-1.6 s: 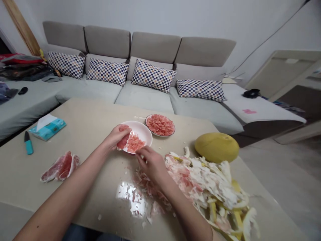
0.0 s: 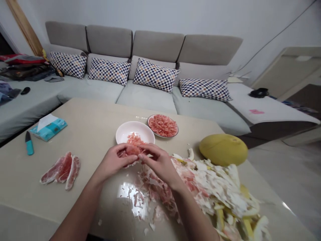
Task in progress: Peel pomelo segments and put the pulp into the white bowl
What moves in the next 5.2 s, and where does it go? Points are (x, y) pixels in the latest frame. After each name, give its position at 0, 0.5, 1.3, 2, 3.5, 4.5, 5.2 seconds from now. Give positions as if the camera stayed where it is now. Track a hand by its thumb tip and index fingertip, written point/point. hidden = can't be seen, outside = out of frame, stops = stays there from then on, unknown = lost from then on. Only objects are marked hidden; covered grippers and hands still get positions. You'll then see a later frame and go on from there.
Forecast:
peeled red pomelo segment: (130, 151) (128, 142) (127, 146) stops
left hand: (138, 157)/(137, 150) (134, 141)/(134, 140) (132, 138)/(133, 138) stops
right hand: (139, 155)/(136, 148) (137, 141)/(134, 138) (140, 138)/(138, 137) (138, 138)/(139, 136) (140, 138)/(137, 138) (141, 140)/(140, 136) (139, 139)/(139, 143)

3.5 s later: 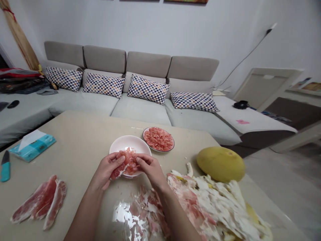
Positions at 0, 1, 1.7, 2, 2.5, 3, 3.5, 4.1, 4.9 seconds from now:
peeled red pomelo segment: (121, 165) (118, 166) (120, 166) (119, 165) (112, 162) (114, 179) stops
white bowl: (130, 155) (130, 155) (130, 155) (130, 155) (125, 170) (121, 175) stops
left hand: (126, 157)/(127, 156) (123, 157)/(125, 156) (126, 157)/(126, 156) (125, 157)/(126, 155) (116, 157)/(118, 152) (121, 180)/(121, 171) (118, 180)/(120, 172) (116, 180)/(118, 172) (121, 184)/(121, 173)
right hand: (135, 157)/(132, 156) (137, 159)/(135, 155) (134, 158)/(135, 162) (134, 163)/(130, 161) (121, 200)/(120, 205) (126, 174)/(122, 174) (125, 175)/(123, 177) (121, 175)/(121, 176) (120, 177)/(119, 174)

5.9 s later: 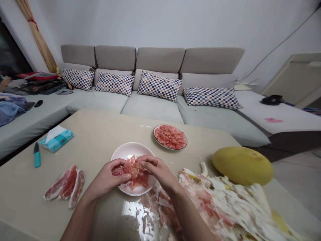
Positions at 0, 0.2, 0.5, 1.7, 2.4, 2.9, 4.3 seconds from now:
peeled red pomelo segment: (123, 171) (121, 167) (117, 165) (126, 171) (126, 174) (126, 175) (119, 170)
left hand: (132, 175)/(131, 168) (130, 168)/(127, 163) (123, 156)/(120, 155) (131, 176)/(129, 166) (132, 182)/(130, 170) (132, 181)/(131, 170) (126, 178)/(123, 167)
right hand: (140, 161)/(137, 163) (143, 157)/(141, 161) (139, 162)/(137, 162) (139, 167)/(136, 166) (135, 173)/(137, 173) (134, 174)/(134, 170) (142, 161)/(141, 161)

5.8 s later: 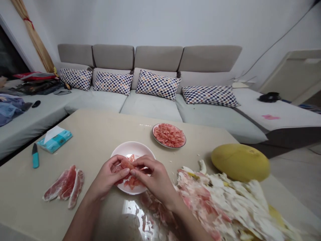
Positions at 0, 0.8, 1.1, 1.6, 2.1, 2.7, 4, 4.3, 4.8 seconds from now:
peeled red pomelo segment: (124, 166) (121, 167) (122, 167) (118, 169) (118, 168) (116, 168) (124, 172) (124, 172) (122, 173)
left hand: (131, 169)/(128, 164) (130, 170)/(127, 164) (130, 168)/(127, 163) (128, 167)/(125, 162) (128, 166)/(125, 162) (125, 166)/(124, 161) (133, 176)/(131, 169) stops
right hand: (131, 169)/(131, 166) (133, 167)/(131, 167) (130, 171)/(132, 165) (135, 166)/(133, 162) (133, 166)/(130, 163) (139, 164)/(135, 163) (132, 168)/(132, 171) (129, 174)/(132, 172) (136, 165)/(133, 171)

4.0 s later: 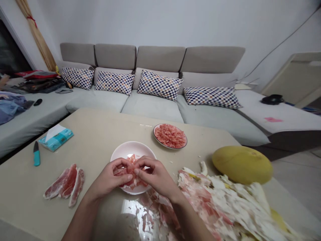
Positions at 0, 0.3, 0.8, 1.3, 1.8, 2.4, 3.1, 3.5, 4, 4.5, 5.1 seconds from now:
peeled red pomelo segment: (125, 172) (126, 172) (123, 173) (120, 170) (124, 169) (124, 173) (123, 172) (123, 171) (123, 172) (119, 169) (123, 172)
left hand: (134, 176)/(132, 169) (135, 176)/(133, 170) (133, 177)/(131, 170) (129, 172)/(127, 165) (130, 170)/(127, 165) (130, 174)/(129, 167) (132, 175)/(131, 169) (131, 176)/(132, 165) (130, 177)/(131, 164) (131, 172)/(127, 163) (134, 178)/(131, 168)
right hand: (133, 168)/(133, 171) (131, 174)/(133, 172) (137, 165)/(134, 171) (142, 159)/(134, 161) (136, 166)/(132, 162) (132, 174)/(132, 174) (131, 172)/(132, 172) (131, 173)/(133, 171) (132, 172)/(132, 172) (139, 163)/(136, 161) (135, 174)/(133, 173)

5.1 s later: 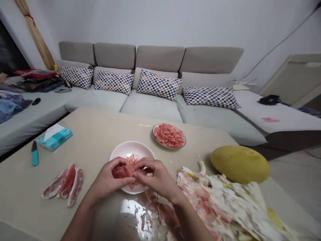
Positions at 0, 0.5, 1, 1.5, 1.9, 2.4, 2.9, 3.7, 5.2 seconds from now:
peeled red pomelo segment: (122, 172) (122, 171) (123, 173) (119, 169) (118, 170) (123, 169) (126, 169) stops
left hand: (133, 177)/(130, 167) (131, 176)/(129, 166) (133, 177)/(133, 166) (129, 172)/(126, 162) (128, 172)/(125, 161) (130, 175)/(126, 167) (133, 176)/(129, 161) (133, 174)/(128, 163) (132, 167)/(134, 158)
right hand: (134, 174)/(132, 172) (132, 173)/(131, 169) (135, 175)/(134, 173) (135, 166)/(138, 166) (138, 162)/(136, 159) (136, 164)/(134, 168) (136, 165)/(136, 171) (137, 164)/(136, 165) (137, 163)/(133, 164)

